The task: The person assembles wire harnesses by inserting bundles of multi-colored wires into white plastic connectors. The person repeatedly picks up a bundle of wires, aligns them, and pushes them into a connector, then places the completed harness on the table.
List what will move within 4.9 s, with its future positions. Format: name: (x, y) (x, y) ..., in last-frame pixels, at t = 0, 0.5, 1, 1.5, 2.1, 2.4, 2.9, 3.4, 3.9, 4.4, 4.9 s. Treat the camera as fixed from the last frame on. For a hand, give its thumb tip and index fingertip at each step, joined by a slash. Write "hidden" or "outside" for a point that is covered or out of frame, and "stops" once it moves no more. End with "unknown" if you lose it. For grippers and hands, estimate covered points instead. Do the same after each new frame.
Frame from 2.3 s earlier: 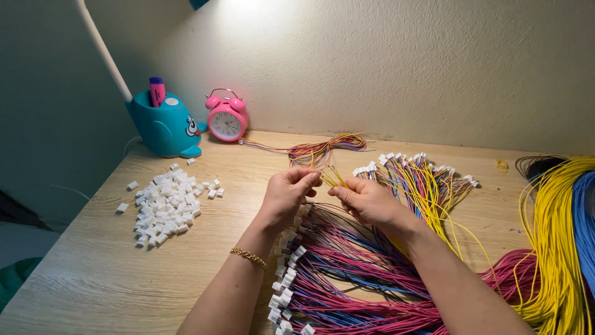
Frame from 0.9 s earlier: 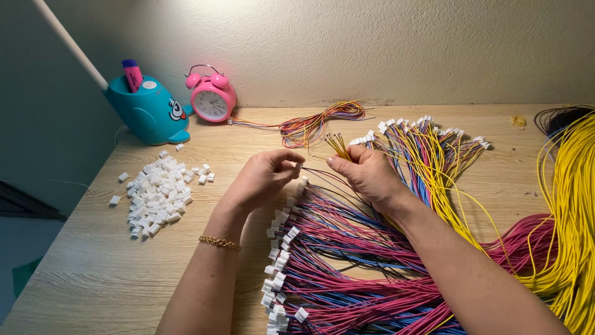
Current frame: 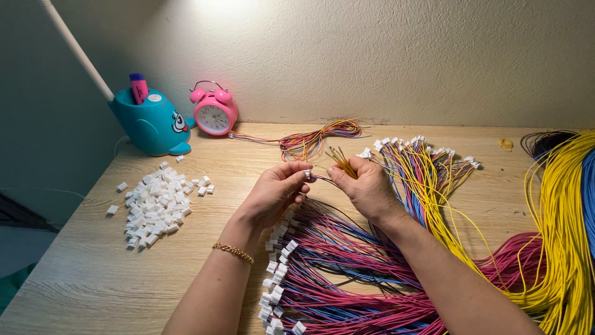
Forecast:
bunch of yellow wires: (345, 166) (340, 170) (340, 170) (341, 169) (341, 166) (338, 167) (336, 168) (334, 169) (323, 164) (341, 164) (328, 172)
white connector with colored wires: (308, 174) (310, 175) (311, 176) (313, 177) (311, 177) (312, 177) (313, 177) (315, 178) (332, 164) (348, 151) (346, 151)
left hand: (307, 173)/(312, 167) (308, 175)/(312, 167) (310, 176)/(315, 168) (311, 178)/(315, 170) (309, 177)/(314, 170) (310, 176)/(314, 170) (310, 178)/(314, 170) (315, 178)/(318, 171) (315, 170)/(320, 161) (313, 196)/(309, 190) (317, 185)/(321, 176)
right hand: (330, 170)/(333, 173) (327, 178)/(331, 184) (329, 179)/(334, 185) (331, 177)/(337, 185) (330, 175)/(334, 182) (326, 178)/(332, 184) (328, 177)/(332, 181) (327, 177)/(333, 183) (316, 173)/(318, 188) (332, 167)/(330, 189) (328, 174)/(329, 187)

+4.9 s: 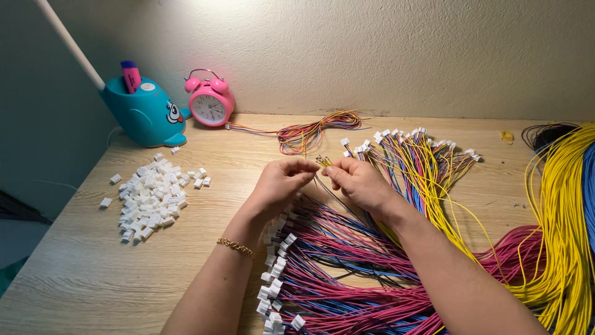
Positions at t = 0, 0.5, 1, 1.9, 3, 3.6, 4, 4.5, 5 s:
bunch of yellow wires: (326, 164) (338, 166) (341, 164) (343, 163) (341, 166) (336, 167) (338, 165) (339, 154) (331, 167)
white connector with colored wires: hidden (315, 172) (316, 171) (313, 167) (312, 168) (316, 169) (317, 169) (315, 167) (346, 155)
left hand: (316, 177)/(320, 167) (320, 167)/(321, 163) (320, 168)/(320, 162) (316, 163)/(317, 159) (312, 173)/(315, 160) (314, 173)/(315, 160) (316, 171)/(317, 158) (318, 173)/(317, 160) (308, 186)/(312, 179)
right hand: (327, 165)/(327, 179) (327, 172)/(329, 175) (322, 172)/(327, 172) (326, 169)/(332, 173) (327, 175)/(331, 177) (325, 172)/(330, 179) (326, 170)/(333, 179) (333, 157)/(334, 163) (328, 168)/(321, 184)

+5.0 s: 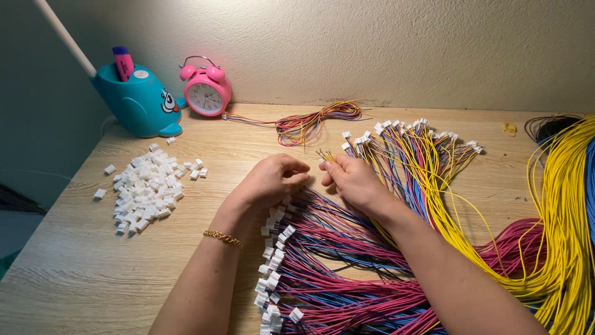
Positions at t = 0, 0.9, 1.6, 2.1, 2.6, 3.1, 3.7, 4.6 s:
left hand: (307, 179)/(311, 171) (318, 166)/(318, 159) (316, 169)/(320, 162) (315, 165)/(317, 160) (312, 163)/(318, 161) (316, 164)/(318, 163) (317, 165)/(312, 159) (313, 165)/(313, 163)
right hand: (327, 160)/(320, 176) (323, 168)/(324, 181) (324, 166)/(330, 169) (320, 174)/(327, 177) (324, 174)/(328, 175) (322, 173)/(326, 175) (329, 156)/(330, 158) (323, 168)/(322, 172)

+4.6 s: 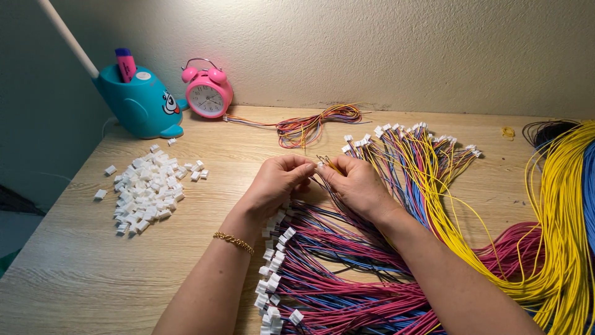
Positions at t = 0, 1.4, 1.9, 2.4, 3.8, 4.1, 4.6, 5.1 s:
white connector with colored wires: (320, 166) (320, 166) (321, 166) hidden hidden (331, 161) stops
left hand: (314, 167)/(313, 165) (313, 167)/(315, 162) (314, 167)/(314, 159) (312, 159)/(313, 158) (312, 178)/(314, 177) (310, 169)/(311, 176) stops
right hand: (324, 170)/(323, 174) (321, 174)/(323, 178) (328, 163)/(329, 170) (321, 167)/(320, 171) (325, 169)/(324, 177) (323, 179)/(326, 184) (322, 183)/(326, 186) (325, 183)/(328, 187)

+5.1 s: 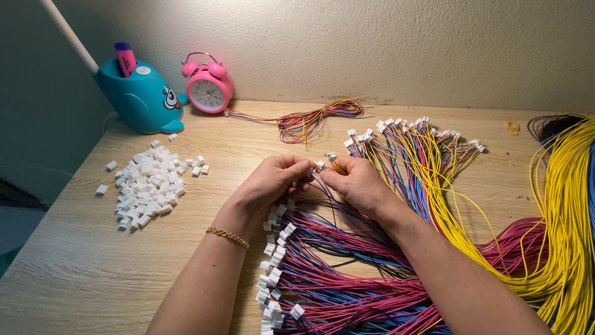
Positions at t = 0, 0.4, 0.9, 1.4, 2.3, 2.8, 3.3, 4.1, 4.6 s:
bunch of yellow wires: (337, 167) (331, 162) (337, 159) (336, 162) (331, 167) (324, 160) (325, 169) stops
left hand: (310, 163)/(313, 167) (308, 164)/(313, 168) (307, 165)/(313, 167) (309, 166)/(314, 169) (314, 165)/(315, 168) (319, 167)/(320, 167) (321, 169)/(321, 167) (307, 169)/(313, 165) (308, 166)/(314, 164)
right hand: (326, 178)/(329, 182) (323, 174)/(329, 182) (327, 163)/(326, 173) (324, 170)/(328, 173) (323, 173)/(328, 178) (318, 167)/(317, 180) (321, 177)/(317, 180) stops

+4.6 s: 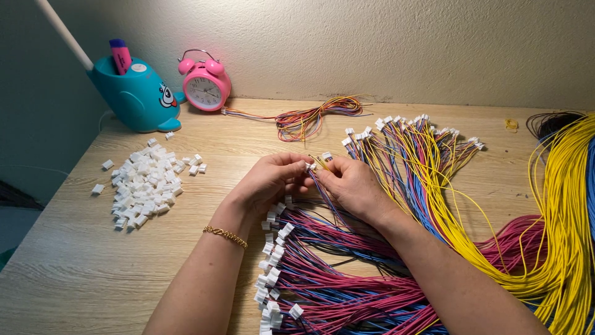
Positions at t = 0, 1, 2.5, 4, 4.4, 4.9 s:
white connector with colored wires: (326, 155) (327, 156) (326, 156) hidden hidden (346, 149)
white connector with colored wires: (311, 167) (312, 167) (313, 170) hidden hidden (331, 154)
right hand: (320, 173)/(322, 178) (321, 174)/(324, 180) (321, 170)/(321, 176) (323, 163)/(321, 160) (322, 167)/(321, 162) (322, 166)/(325, 171)

